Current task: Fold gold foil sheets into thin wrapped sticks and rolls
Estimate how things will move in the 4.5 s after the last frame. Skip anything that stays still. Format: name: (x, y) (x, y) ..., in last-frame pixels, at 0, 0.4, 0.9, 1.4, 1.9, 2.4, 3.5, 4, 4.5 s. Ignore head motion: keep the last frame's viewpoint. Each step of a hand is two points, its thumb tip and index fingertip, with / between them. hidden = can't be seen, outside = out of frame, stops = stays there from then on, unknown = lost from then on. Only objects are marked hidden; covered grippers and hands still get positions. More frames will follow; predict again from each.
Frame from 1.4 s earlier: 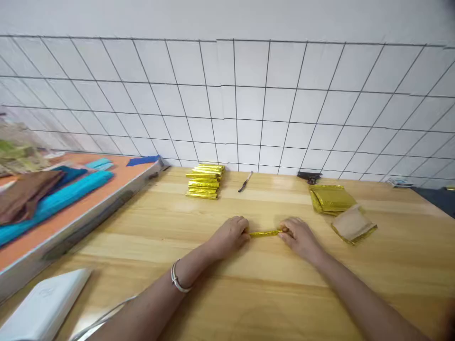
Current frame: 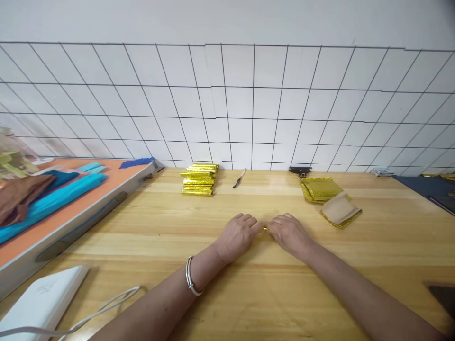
folded gold foil strip: (265, 228) (263, 224) (262, 225) (265, 231) (262, 220) (255, 219) (263, 224) (258, 220) (263, 229)
left hand: (258, 230)/(259, 230) (252, 225)/(250, 228) (252, 224)/(254, 223) (253, 233)/(259, 235) (249, 220)/(246, 225) (240, 206)/(239, 212) (259, 217)/(261, 224) (248, 216)/(246, 219) (256, 236)/(251, 241)
right hand: (270, 229)/(269, 232) (275, 227)/(277, 231) (274, 229)/(278, 234) (273, 232)/(274, 239) (275, 226)/(278, 233) (270, 232)/(282, 239) (265, 233)/(267, 246) (272, 229)/(277, 240) (274, 226)/(277, 233)

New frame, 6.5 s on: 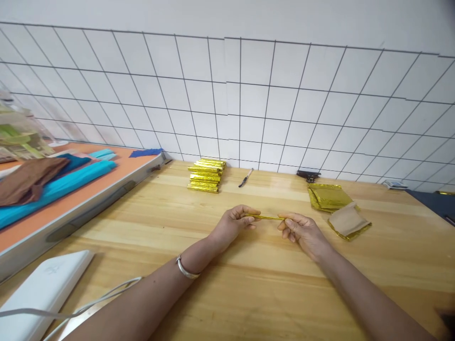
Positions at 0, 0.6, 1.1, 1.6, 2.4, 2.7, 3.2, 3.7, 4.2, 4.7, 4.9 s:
folded gold foil strip: (267, 217) (270, 218) (268, 241) (276, 230) (275, 234) (270, 228) (267, 227) (265, 235) (266, 232) (265, 225) (266, 225)
left hand: (255, 219)/(257, 214) (257, 221)/(257, 217) (270, 239)/(264, 238) (273, 238)/(271, 244) (270, 236)/(264, 245) (262, 233)/(260, 238) (256, 223)/(252, 226) (261, 233)/(259, 232) (263, 232)/(260, 233) (253, 222)/(250, 224) (253, 222)/(251, 225)
right hand: (288, 222)/(281, 218) (292, 220)/(286, 216) (287, 225)/(282, 221) (277, 234)/(277, 230) (284, 228)/(285, 233) (285, 224)/(286, 229) (280, 232)/(278, 228) (273, 239)/(268, 233) (274, 236)/(271, 238) (280, 231)/(280, 239) (280, 231)/(278, 234)

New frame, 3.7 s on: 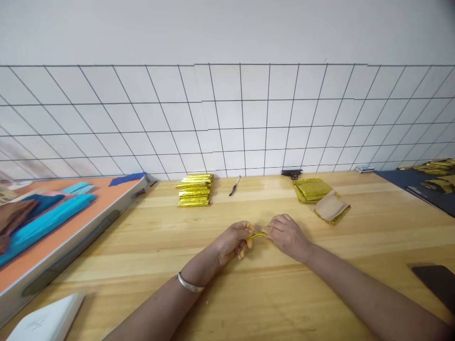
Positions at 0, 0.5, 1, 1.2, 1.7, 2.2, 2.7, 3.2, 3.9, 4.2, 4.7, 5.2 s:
folded gold foil strip: (259, 235) (260, 232) (258, 226) (259, 225) (259, 221) (258, 221) (260, 231) (260, 237) (258, 225) (258, 223) (258, 229) (258, 230)
left hand: (255, 234)/(254, 233) (257, 232)/(255, 234) (247, 225)/(244, 228) (247, 225)/(245, 229) (249, 225)/(248, 222) (248, 224)/(246, 224) (254, 234)/(258, 232) (261, 239)/(260, 240) (242, 229)/(248, 230) (242, 226)/(247, 227) (248, 230)/(254, 228) (250, 232)/(251, 235)
right hand: (267, 236)/(262, 233) (268, 233)/(266, 237) (272, 228)/(274, 235) (273, 228)/(271, 232) (275, 223)/(269, 216) (276, 220)/(269, 217) (270, 228)/(269, 233) (264, 238)/(264, 243) (275, 224)/(272, 229) (275, 224)/(271, 223) (267, 233)/(262, 227) (269, 232)/(266, 232)

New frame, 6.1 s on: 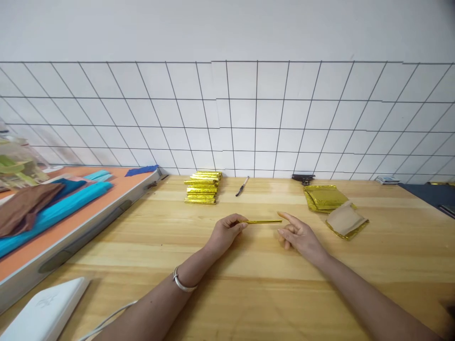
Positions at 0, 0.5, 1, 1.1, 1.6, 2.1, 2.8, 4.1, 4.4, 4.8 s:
folded gold foil strip: (262, 222) (263, 228) (264, 240) (265, 239) (267, 244) (266, 244) (263, 231) (265, 238) stops
left hand: (246, 223)/(247, 223) (255, 232)/(255, 227) (266, 243)/(260, 241) (269, 245)/(263, 243) (262, 248)/(262, 252) (262, 247)/(263, 252) (256, 236)/(256, 241) (266, 242)/(264, 239) (266, 240)/(262, 241) (255, 238)/(254, 242)
right hand: (281, 229)/(280, 213) (281, 230)/(275, 226) (277, 234)/(271, 225) (275, 236)/(270, 223) (269, 247)/(267, 248) (271, 246)/(267, 248) (277, 232)/(273, 234) (274, 243)/(266, 239) (269, 245)/(264, 237) (272, 240)/(275, 248)

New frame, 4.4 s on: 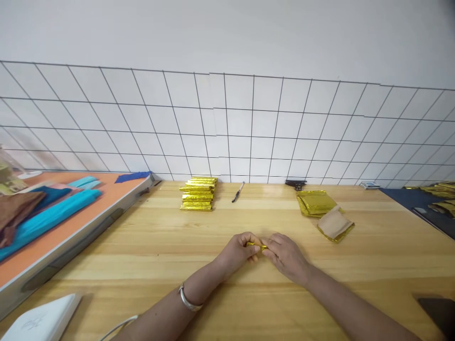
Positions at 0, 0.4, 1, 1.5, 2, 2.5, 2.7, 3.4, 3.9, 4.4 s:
folded gold foil strip: (262, 246) (259, 246) (261, 242) (263, 251) (261, 253) (259, 251) (260, 248) (261, 237) (261, 231) (262, 233)
left hand: (262, 248)/(258, 249) (252, 247)/(251, 251) (248, 241)/(246, 243) (257, 255)/(262, 253) (259, 256)/(260, 256) (256, 252)/(256, 255) (255, 250)/(254, 255) (249, 239)/(247, 246) (247, 233)/(249, 228) (248, 234)/(249, 235)
right hand: (265, 253)/(260, 245) (268, 248)/(271, 255) (276, 245)/(273, 248) (269, 251)/(269, 254) (265, 255)/(267, 259) (265, 252)/(270, 258) (268, 249)/(265, 253) (274, 238)/(274, 244) (279, 235)/(273, 229) (281, 232)/(275, 230)

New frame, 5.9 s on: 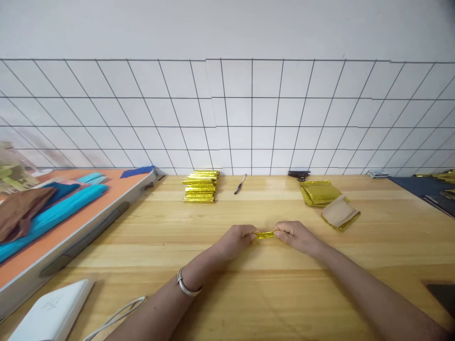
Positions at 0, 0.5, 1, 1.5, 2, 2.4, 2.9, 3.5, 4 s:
folded gold foil strip: (264, 235) (266, 233) (266, 240) (267, 242) (270, 237) (268, 244) (269, 237) stops
left hand: (256, 235)/(254, 244) (255, 231)/(255, 238) (259, 245)/(262, 245) (263, 242)/(264, 247) (257, 237)/(254, 243) (261, 248)/(261, 247) (257, 239)/(256, 246) (256, 235)/(257, 241) (257, 236)/(254, 243)
right hand: (275, 233)/(277, 240) (276, 231)/(286, 238) (270, 243)/(270, 245) (272, 244)/(273, 247) (283, 238)/(287, 243) (274, 245)/(277, 250) (282, 236)/(283, 242) (284, 236)/(297, 239) (286, 236)/(298, 239)

